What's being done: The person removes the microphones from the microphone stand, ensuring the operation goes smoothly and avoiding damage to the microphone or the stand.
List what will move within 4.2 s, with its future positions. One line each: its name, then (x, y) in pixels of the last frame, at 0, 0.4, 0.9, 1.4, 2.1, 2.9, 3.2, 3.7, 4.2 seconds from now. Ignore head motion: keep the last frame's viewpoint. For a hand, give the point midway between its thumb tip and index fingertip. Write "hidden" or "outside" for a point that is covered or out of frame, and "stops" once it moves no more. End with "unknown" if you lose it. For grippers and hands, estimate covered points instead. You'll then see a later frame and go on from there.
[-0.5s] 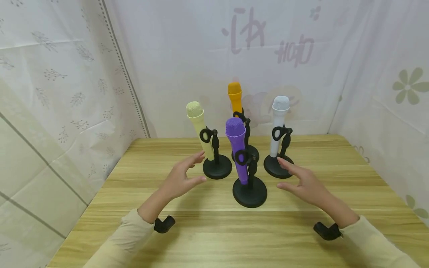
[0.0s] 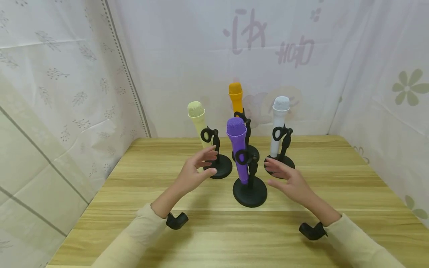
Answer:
left hand: (211, 157) (223, 155) (230, 147) (234, 142) stops
right hand: (263, 171) (256, 168) (251, 165) (248, 163) stops

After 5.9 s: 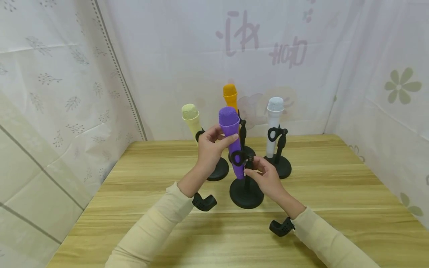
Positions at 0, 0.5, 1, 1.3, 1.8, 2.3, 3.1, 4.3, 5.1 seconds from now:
purple toy microphone: (233, 143) (233, 141) (232, 138) (231, 136) (231, 133) (230, 131) (229, 126) (220, 118) (204, 112)
left hand: (228, 133) (227, 130) (226, 127) (225, 124) (225, 121) (224, 118) (222, 113) (209, 101) (190, 97)

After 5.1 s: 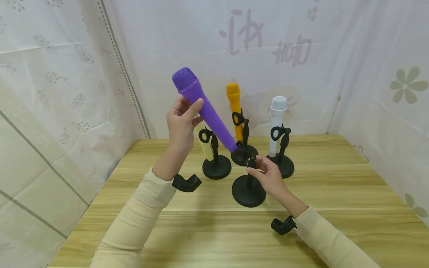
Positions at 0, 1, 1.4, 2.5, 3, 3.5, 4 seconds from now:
purple toy microphone: (207, 111) (200, 133) (197, 143) (181, 173) (170, 182) (156, 190) (145, 197)
black microphone stand: (249, 177) (250, 177) (250, 177) (249, 177) (242, 175) (228, 174) (213, 169)
left hand: (194, 96) (188, 117) (187, 126) (173, 153) (162, 162) (149, 169) (141, 175)
right hand: (245, 165) (244, 165) (244, 165) (244, 166) (235, 163) (220, 161) (204, 157)

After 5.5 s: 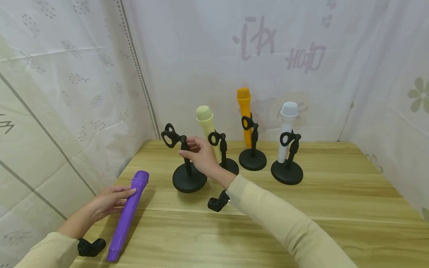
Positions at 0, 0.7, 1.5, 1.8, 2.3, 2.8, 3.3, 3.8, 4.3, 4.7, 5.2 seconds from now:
purple toy microphone: (128, 214) (126, 218) (124, 221) stops
left hand: (130, 192) (131, 197) (128, 202) stops

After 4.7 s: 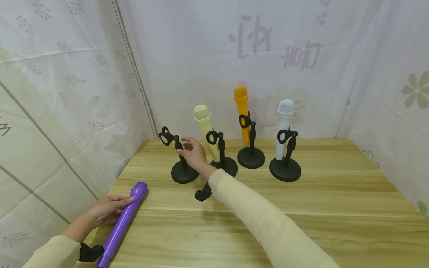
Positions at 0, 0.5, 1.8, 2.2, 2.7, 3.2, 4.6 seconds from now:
left hand: (126, 202) (126, 201) (137, 171) (152, 164) (170, 161) (181, 153) (197, 127)
right hand: (173, 144) (174, 146) (188, 160) (195, 163) (206, 162) (216, 158) (220, 145)

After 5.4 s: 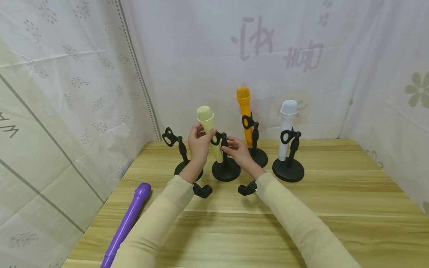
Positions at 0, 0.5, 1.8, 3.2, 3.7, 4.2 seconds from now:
pale yellow toy microphone: (211, 134) (211, 134) (216, 134) (229, 146) (233, 150) (236, 154)
black microphone stand: (225, 156) (225, 155) (231, 159) (243, 174) (245, 178) (247, 183)
left hand: (205, 125) (205, 124) (210, 124) (224, 136) (228, 141) (232, 145)
right hand: (218, 142) (218, 143) (223, 145) (237, 161) (239, 166) (242, 171)

